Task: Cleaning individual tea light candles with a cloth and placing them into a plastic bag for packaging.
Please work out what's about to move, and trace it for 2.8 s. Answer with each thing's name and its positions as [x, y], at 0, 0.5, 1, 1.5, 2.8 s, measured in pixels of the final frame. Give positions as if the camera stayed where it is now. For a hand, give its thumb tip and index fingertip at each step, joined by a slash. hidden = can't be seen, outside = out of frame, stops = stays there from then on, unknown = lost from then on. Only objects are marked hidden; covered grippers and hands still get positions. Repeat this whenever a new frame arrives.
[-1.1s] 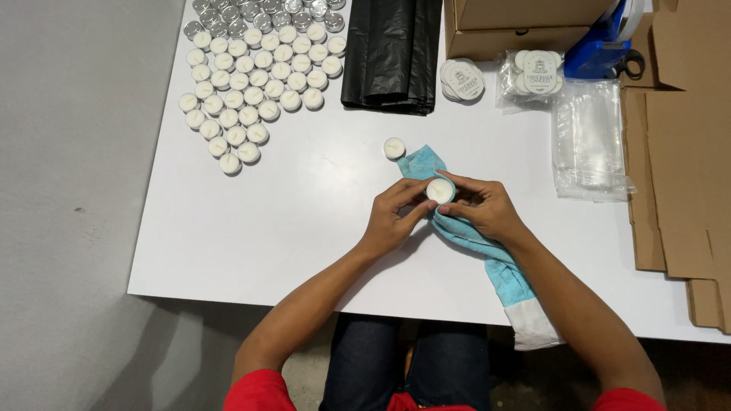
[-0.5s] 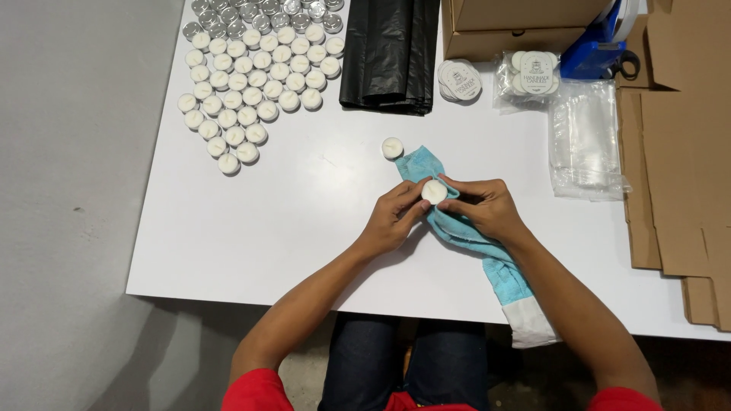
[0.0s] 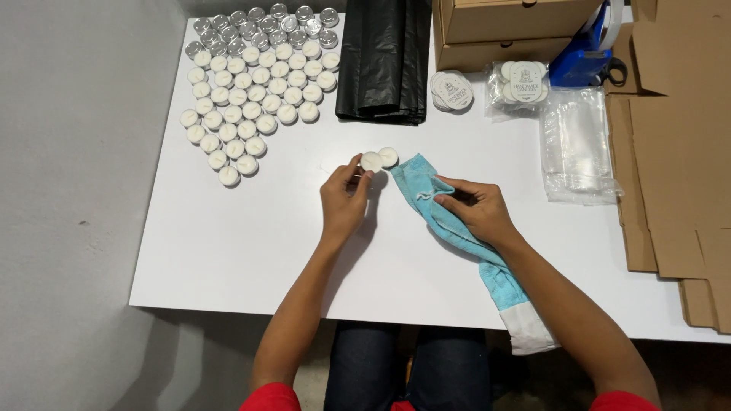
white tea light candle: [371, 162] [382, 163] [396, 145] stops
white tea light candle: [308, 112] [308, 112] [308, 112] [304, 113] [420, 188]
left hand: [370, 173]/[362, 156] [382, 172]/[366, 161] [400, 153]/[377, 139] [315, 124]/[295, 119] [419, 202]/[416, 174]

